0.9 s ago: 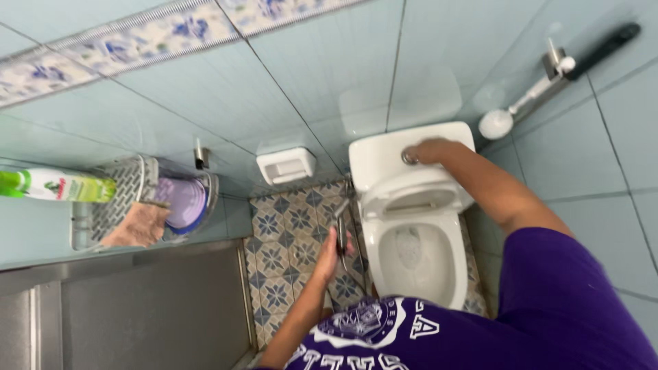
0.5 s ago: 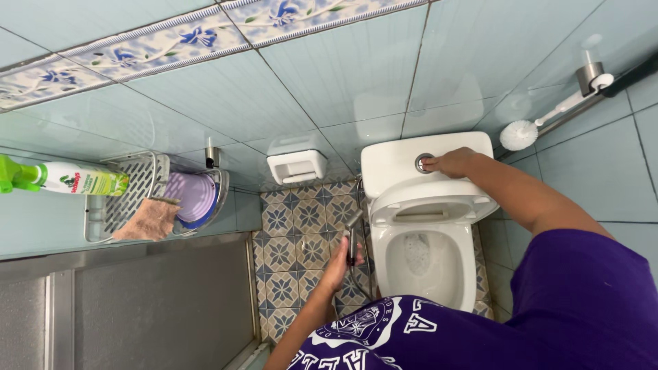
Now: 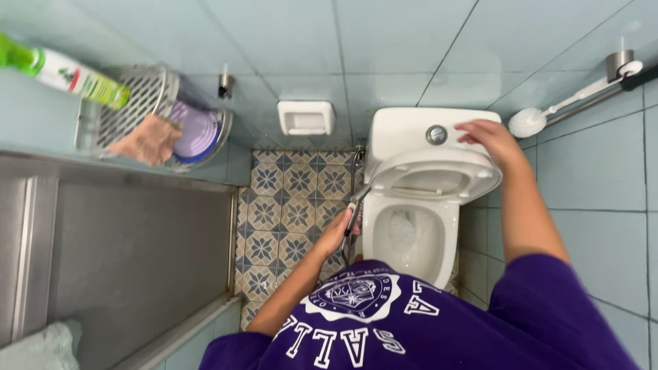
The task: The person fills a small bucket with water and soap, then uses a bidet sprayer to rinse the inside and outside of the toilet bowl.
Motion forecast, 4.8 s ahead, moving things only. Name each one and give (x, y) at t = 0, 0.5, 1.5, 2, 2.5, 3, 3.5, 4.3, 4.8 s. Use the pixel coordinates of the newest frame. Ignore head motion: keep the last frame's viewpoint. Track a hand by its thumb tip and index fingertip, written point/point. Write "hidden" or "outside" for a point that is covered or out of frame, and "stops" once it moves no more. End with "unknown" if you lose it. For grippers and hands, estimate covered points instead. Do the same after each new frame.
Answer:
metal bidet sprayer: (354, 209) (319, 281) (302, 343) (332, 344) (321, 340) (295, 338) (267, 284) (191, 76) (214, 78)
left hand: (347, 212)/(359, 220) (314, 274)/(326, 279) (300, 335)/(310, 320) (325, 331)/(334, 338) (314, 329)/(323, 338) (290, 326)/(299, 323) (268, 291)/(268, 257) (207, 180)/(208, 168) (164, 164)/(142, 156)
right hand: (468, 130)/(459, 130) (400, 280)/(401, 293) (335, 356)/(339, 338) (353, 335)/(360, 352) (357, 340)/(362, 359) (330, 331)/(336, 338) (279, 284)/(284, 277) (207, 90)/(215, 81) (226, 94)/(240, 82)

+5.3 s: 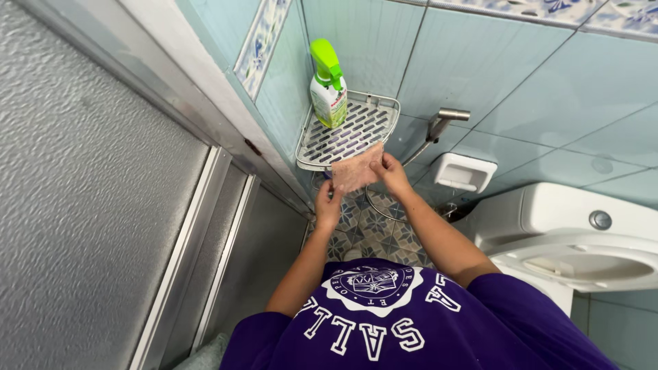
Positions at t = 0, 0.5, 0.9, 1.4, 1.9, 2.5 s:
left hand: (343, 187)/(339, 182) (378, 234)/(372, 223) (419, 311)/(417, 303) outside/(431, 369) (475, 345)/(471, 338) outside
right hand: (371, 164)/(371, 155) (422, 241)/(428, 234) outside outside outside outside

